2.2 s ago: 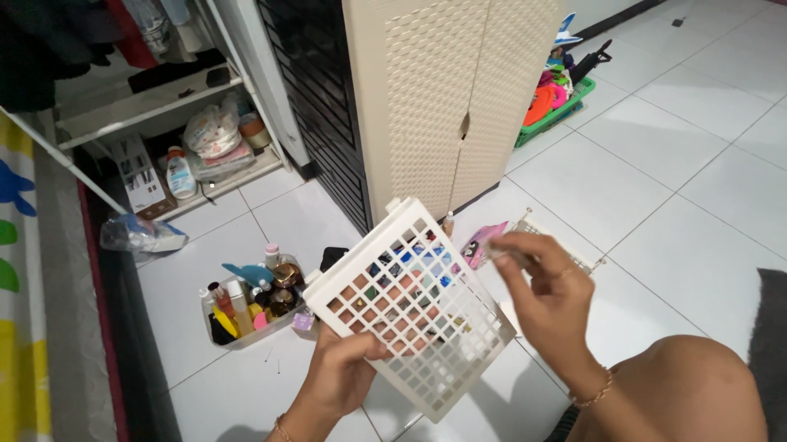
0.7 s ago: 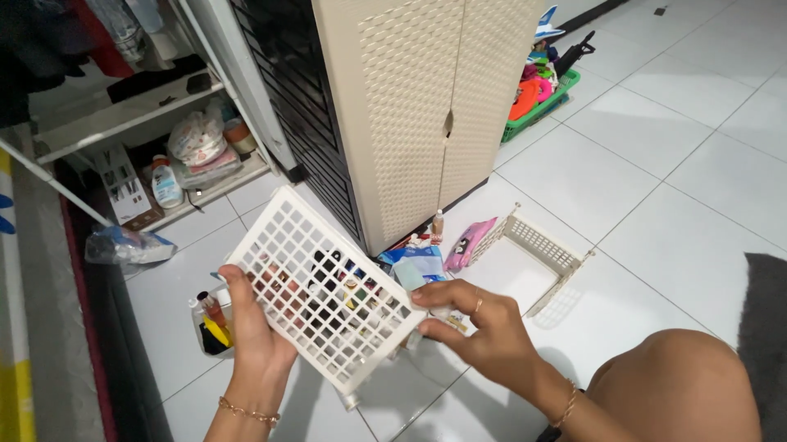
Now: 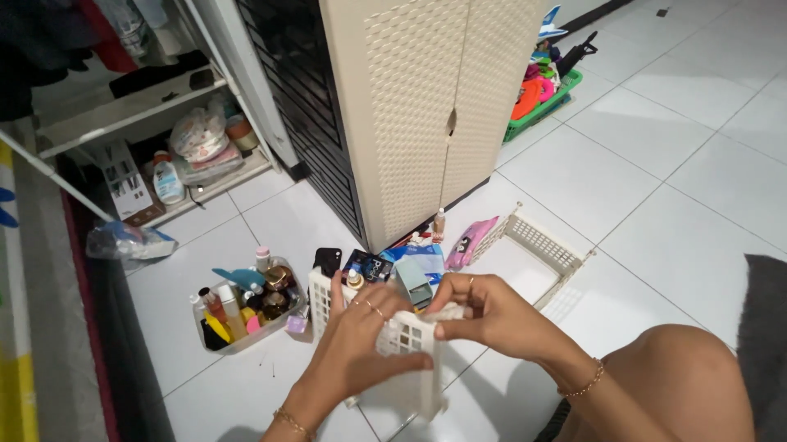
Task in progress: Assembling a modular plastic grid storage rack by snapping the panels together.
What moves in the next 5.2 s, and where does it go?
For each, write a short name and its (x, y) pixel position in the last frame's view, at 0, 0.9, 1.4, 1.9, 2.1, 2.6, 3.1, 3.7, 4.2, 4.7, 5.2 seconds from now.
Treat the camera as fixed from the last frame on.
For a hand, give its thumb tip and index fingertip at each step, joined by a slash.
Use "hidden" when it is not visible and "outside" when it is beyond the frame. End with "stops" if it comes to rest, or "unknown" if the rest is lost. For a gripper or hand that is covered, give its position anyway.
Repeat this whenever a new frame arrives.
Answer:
white plastic grid panel: (387, 344) (410, 331) (410, 330) (413, 342) (415, 344) (411, 345) (420, 349) (402, 310) (403, 309) (404, 295) (402, 295)
small crumpled wipe: (448, 314) (417, 293) (409, 292) (410, 297) (410, 298) (411, 303) (414, 293) (418, 281) (424, 274) (449, 255) (450, 266)
left hand: (436, 366)/(411, 318) (421, 321)/(419, 307) (421, 323)/(415, 305) (419, 324)/(417, 302) (420, 329)/(408, 336) (411, 328)/(406, 317) (418, 333)/(410, 323) (413, 316)/(412, 298) (411, 328)/(403, 310) (388, 323)/(379, 310) (390, 324)/(384, 315)
right hand: (430, 332)/(433, 320) (428, 297)/(433, 299) (422, 301)/(420, 295) (429, 309)/(415, 296) (430, 317)/(418, 307) (429, 314)/(422, 313) (424, 312)/(422, 313) (428, 298)/(420, 296) (429, 296)/(427, 289) (459, 265)/(450, 250) (466, 268)/(460, 261)

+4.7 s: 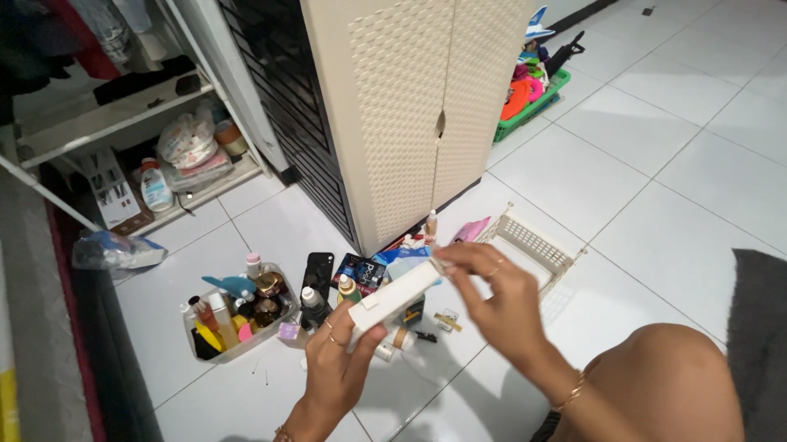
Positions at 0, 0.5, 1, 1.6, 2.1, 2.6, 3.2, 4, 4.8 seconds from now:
white plastic grid panel: (393, 300) (392, 300) (395, 311) (393, 317) (384, 334) (386, 337) (379, 330) (384, 330) (370, 318)
small crumpled wipe: (438, 259) (438, 270) (440, 261) (433, 270) (423, 269) (435, 272) (450, 260) (478, 255) (438, 268)
left hand: (378, 329)/(369, 316) (379, 330)/(374, 321) (373, 316)/(373, 303) (375, 315)/(374, 300) (355, 317)/(361, 300) (357, 326)/(359, 303) (329, 302)/(340, 293) (312, 291)/(330, 300) (291, 285)/(311, 294)
right hand: (448, 269)/(438, 254) (455, 272)/(448, 265) (456, 268)/(445, 264) (439, 277)/(442, 274) (454, 276)/(428, 272) (456, 272)/(440, 275) (467, 261)/(461, 260) (484, 259)/(485, 246) (427, 296)/(420, 295)

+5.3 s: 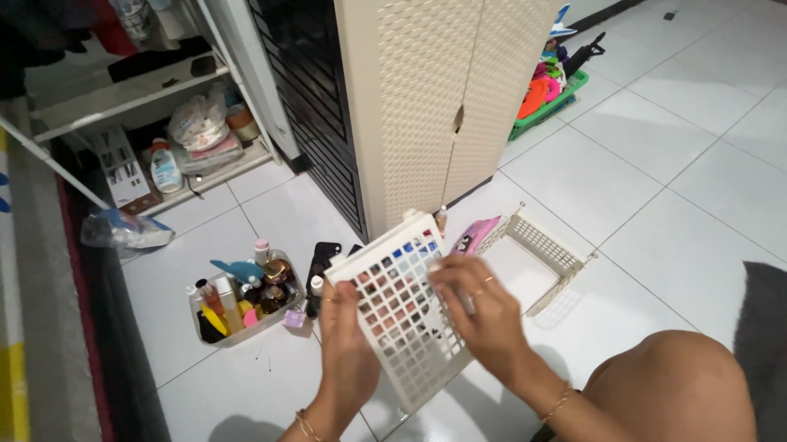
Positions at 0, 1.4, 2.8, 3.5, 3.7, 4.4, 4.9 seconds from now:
white plastic grid panel: (406, 309) (458, 282) (483, 320) (440, 291) (405, 272) (439, 287) (457, 290)
small crumpled wipe: (435, 268) (430, 306) hidden hidden hidden (460, 249) (401, 289)
left hand: (351, 284)/(372, 279) (390, 278)/(429, 270) (399, 354)/(419, 311) (385, 301)/(403, 282) (362, 300)/(362, 266) (396, 344)/(394, 294) (426, 357)/(417, 293)
right hand: (440, 285)/(434, 280) (427, 323)/(419, 303) (411, 340)/(410, 347) (456, 338)/(427, 347) (492, 308)/(466, 303) (471, 253)/(466, 240) (413, 301)/(404, 286)

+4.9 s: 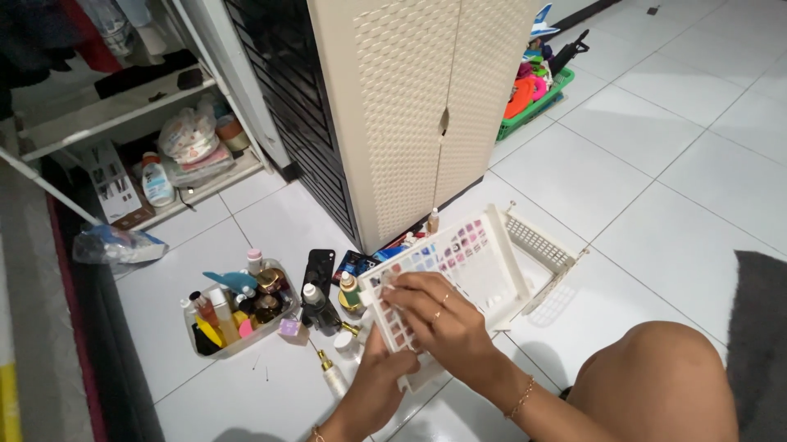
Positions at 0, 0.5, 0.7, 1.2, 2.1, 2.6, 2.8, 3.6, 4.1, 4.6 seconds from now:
white plastic grid panel: (445, 292) (442, 298) (439, 302) (413, 288) (445, 300) (448, 301) (463, 310) (443, 296) (434, 288) (416, 271)
small crumpled wipe: (386, 295) (438, 255) (454, 243) (444, 249) (426, 257) (426, 258) (426, 259) (426, 263) (426, 265) (461, 237)
left hand: (417, 361)/(406, 297) (414, 366)/(411, 302) (412, 371)/(408, 314) (389, 366)/(387, 307) (406, 364)/(408, 301) (408, 363)/(412, 302) (408, 368)/(413, 305) (397, 362)/(403, 298) (401, 362)/(399, 296) (389, 346)/(388, 298)
right hand: (398, 306)/(389, 292) (459, 249)/(456, 236) (458, 247)/(456, 242) (446, 266)/(445, 257) (427, 265)/(434, 257) (433, 262)/(430, 251) (399, 310)/(393, 301) (387, 344)/(381, 342) (436, 267)/(433, 264) (466, 240)/(465, 237)

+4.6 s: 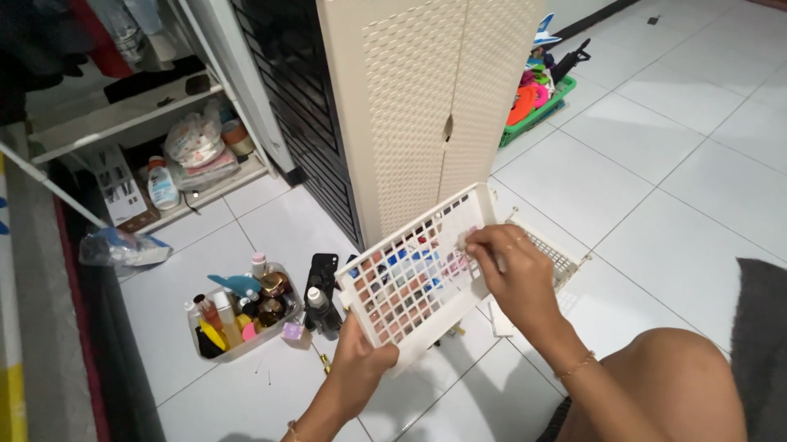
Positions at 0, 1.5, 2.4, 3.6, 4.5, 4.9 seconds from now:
small crumpled wipe: (467, 242) (439, 269) hidden hidden hidden hidden
left hand: (396, 350)/(394, 302) (391, 355)/(384, 303) (386, 349)/(386, 313) (390, 358)/(386, 294) (385, 357)/(400, 283) (382, 341)/(382, 266)
right hand: (472, 245)/(471, 242) (444, 277)/(442, 262) (417, 333)/(393, 338) (478, 286)/(448, 269) (452, 280)/(438, 278) (462, 272)/(440, 250)

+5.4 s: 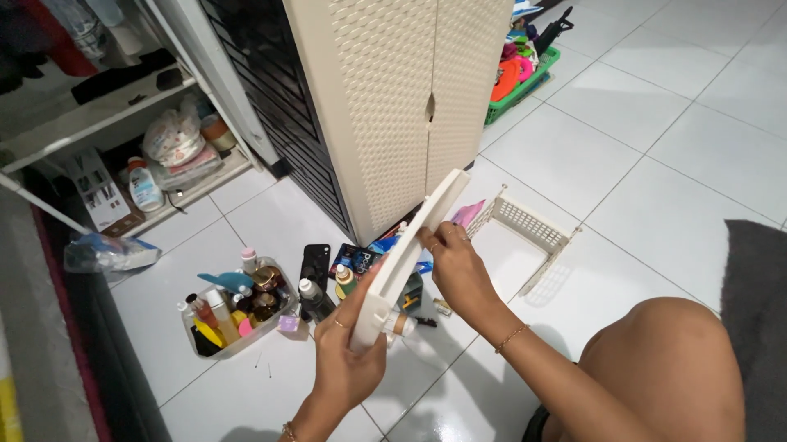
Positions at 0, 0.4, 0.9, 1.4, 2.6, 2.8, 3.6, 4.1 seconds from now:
white plastic grid panel: (406, 260) (406, 264) (422, 276) (396, 263) (354, 235) (364, 247) (446, 280) (409, 277)
small crumpled wipe: hidden hidden hidden hidden (424, 232) (414, 228) (430, 220) (438, 216)
left hand: (375, 326)/(372, 267) (379, 325)/(384, 281) (359, 359)/(419, 302) (359, 323)/(374, 276) (322, 279)/(282, 224) (336, 289)/(297, 231) (401, 336)/(361, 280) (384, 328)/(348, 265)
right hand: (449, 258)/(423, 231) (425, 246)/(415, 247) (418, 257)/(415, 245) (431, 252)/(414, 248) (442, 218)/(432, 215) (430, 219)/(418, 216) (374, 281)/(363, 265) (442, 223)/(440, 214)

